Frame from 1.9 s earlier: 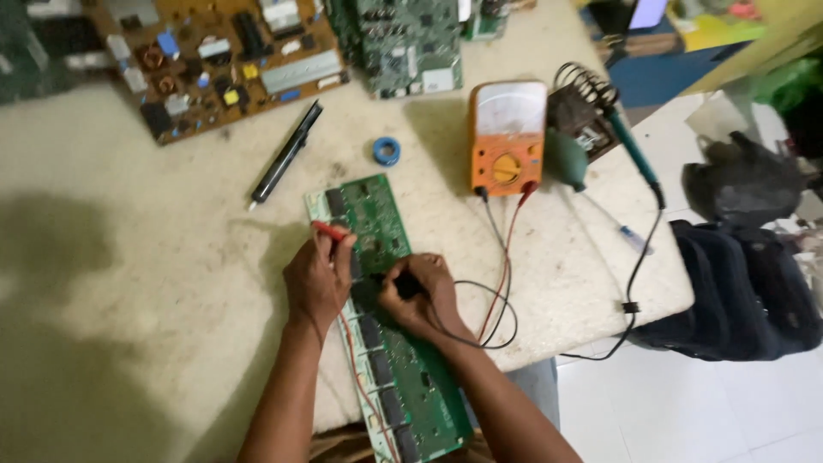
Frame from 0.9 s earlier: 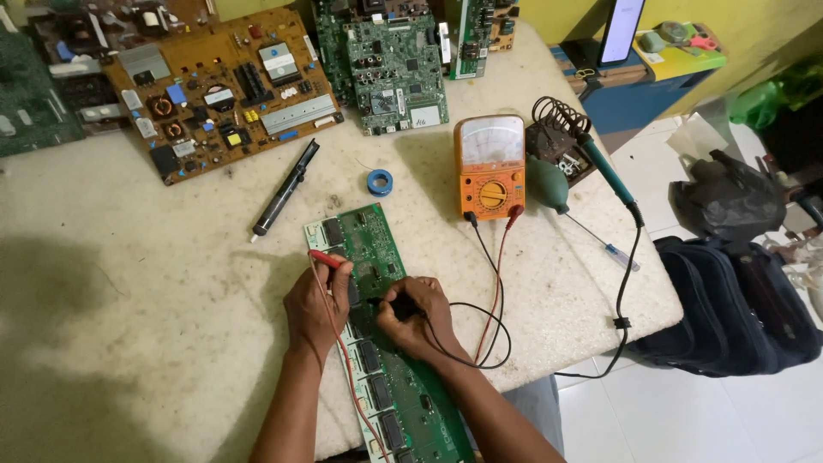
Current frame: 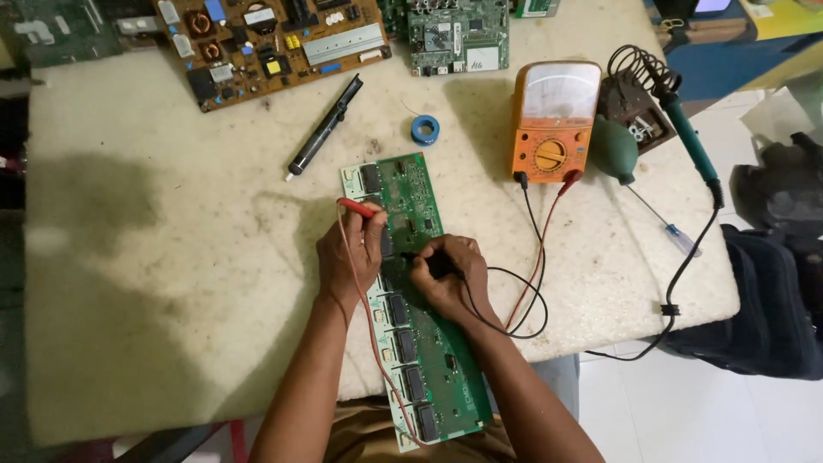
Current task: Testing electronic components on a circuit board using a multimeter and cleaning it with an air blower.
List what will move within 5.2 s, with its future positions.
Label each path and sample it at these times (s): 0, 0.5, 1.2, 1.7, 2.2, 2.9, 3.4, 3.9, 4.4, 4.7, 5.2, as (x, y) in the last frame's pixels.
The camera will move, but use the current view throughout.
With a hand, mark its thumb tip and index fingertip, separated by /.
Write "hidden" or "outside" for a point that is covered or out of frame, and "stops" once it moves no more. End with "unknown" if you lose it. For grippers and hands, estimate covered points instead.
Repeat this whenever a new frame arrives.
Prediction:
black multimeter probe: (427, 260) (426, 260) (423, 254) (423, 254) (424, 251) (425, 252) (427, 253) (427, 253) (435, 255) (440, 282) (429, 286)
right hand: (416, 261)/(420, 255) (418, 260)/(420, 253) (415, 253)/(419, 251) (413, 257)/(417, 248) (412, 251)/(415, 248) (412, 254)/(416, 249) (412, 255)/(416, 248) (412, 255)/(418, 247) (420, 255)/(428, 247) (432, 283)/(435, 272) (418, 286)/(413, 276)

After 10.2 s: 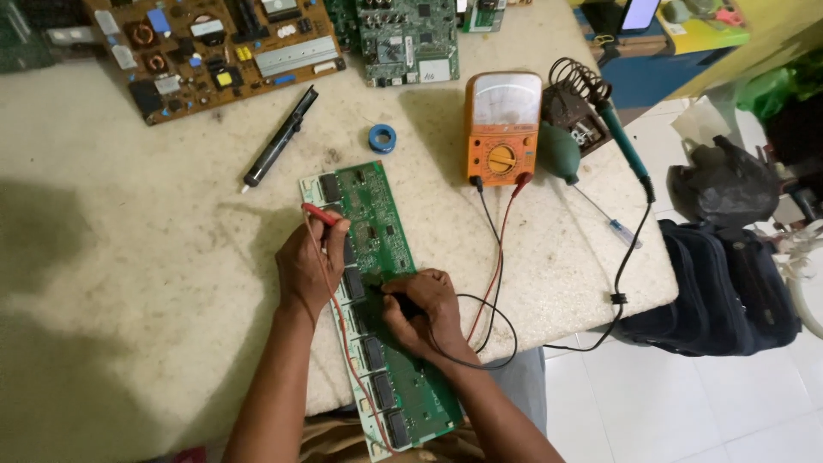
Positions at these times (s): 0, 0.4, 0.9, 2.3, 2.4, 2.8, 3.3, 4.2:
long green circuit board: (379, 307) (379, 307) (379, 307) (379, 307) (379, 307) (379, 307) (379, 307) (365, 271)
red multimeter probe: (321, 215) (322, 212) (321, 211) (319, 214) (318, 214) (320, 215) (321, 213) (273, 226)
black multimeter probe: (397, 298) (400, 300) (401, 300) (401, 302) (400, 303) (402, 303) (399, 285) (383, 256)
left hand: (351, 221)/(341, 220) (344, 221)/(335, 215) (344, 219)/(336, 214) (345, 220)/(338, 220) (345, 221)/(338, 220) (345, 221)/(338, 221) (347, 222)/(337, 221) (303, 218)/(305, 214)
right hand: (384, 295)/(377, 289) (384, 298)/(385, 288) (388, 302)/(386, 294) (379, 297)/(390, 285) (379, 298)/(389, 285) (375, 299)/(388, 285) (389, 308)/(370, 291) (345, 293)/(361, 284)

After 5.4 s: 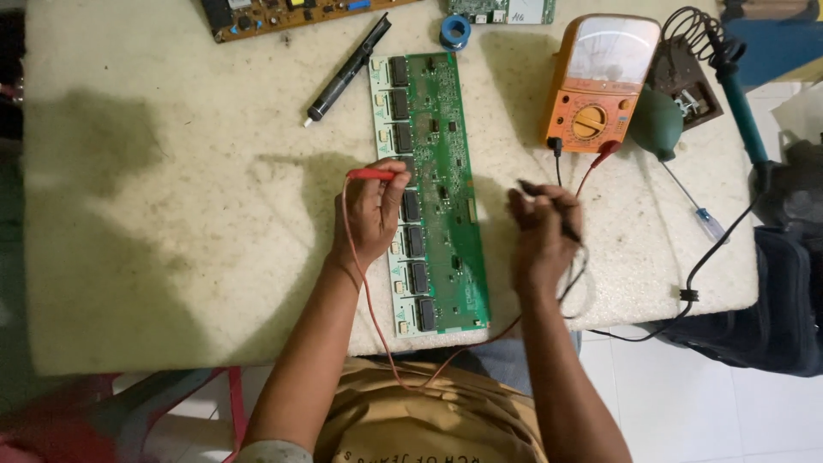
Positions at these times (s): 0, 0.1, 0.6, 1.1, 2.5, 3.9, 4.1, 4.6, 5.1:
long green circuit board: (430, 193) (431, 192) (431, 192) (431, 192) (428, 219) stops
red multimeter probe: (374, 175) (377, 172) (379, 191) (383, 191) (375, 168) (374, 176) (373, 178) (375, 178) (363, 182)
black multimeter probe: (539, 195) (555, 187) (547, 194) (541, 195) (487, 172) (523, 201) stops
left hand: (405, 180)/(406, 169) (409, 178)/(408, 167) (417, 186)/(410, 174) (421, 185)/(413, 175) (390, 138)/(390, 143) (394, 136)/(394, 138) (396, 137)/(394, 138) (395, 139)/(394, 138) (383, 155)/(385, 142)
right hand: (541, 197)/(544, 191) (559, 194)/(565, 190) (548, 198)/(557, 195) (545, 198)/(549, 194) (462, 182)/(476, 168) (592, 122)/(588, 109) (590, 124)/(585, 115) (491, 208)/(509, 172) (511, 215)/(530, 180)

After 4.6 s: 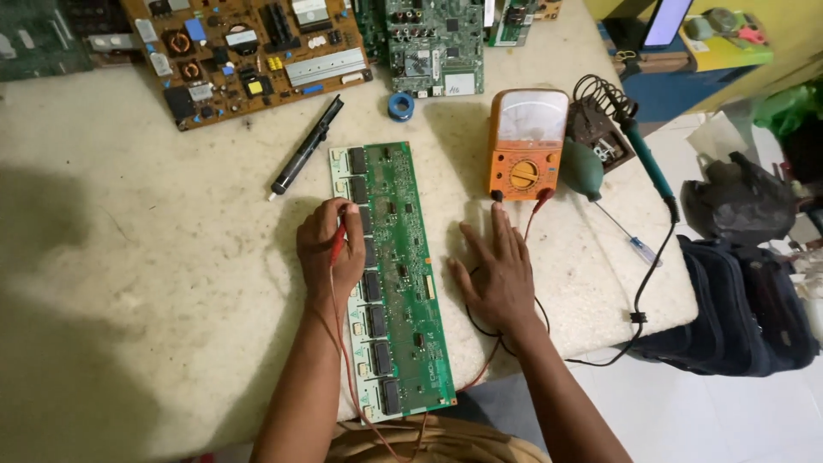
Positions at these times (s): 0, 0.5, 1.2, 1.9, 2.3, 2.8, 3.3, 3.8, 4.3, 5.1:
green rubber air blower: (581, 168) (581, 168) (583, 167) (454, 228) (428, 196) (414, 160) (402, 105) (434, 229) (442, 296) (446, 323)
left hand: (354, 206)/(353, 205) (344, 221)/(345, 210) (344, 229)/(337, 227) stops
right hand: (448, 259)/(460, 225) (468, 263)/(480, 230) (589, 193)/(612, 175) (454, 195)/(460, 200) (394, 180)/(409, 194) (392, 131)/(408, 146) (384, 74)/(396, 81) (413, 204)/(428, 217) (417, 281)/(434, 298) (424, 313)/(431, 312)

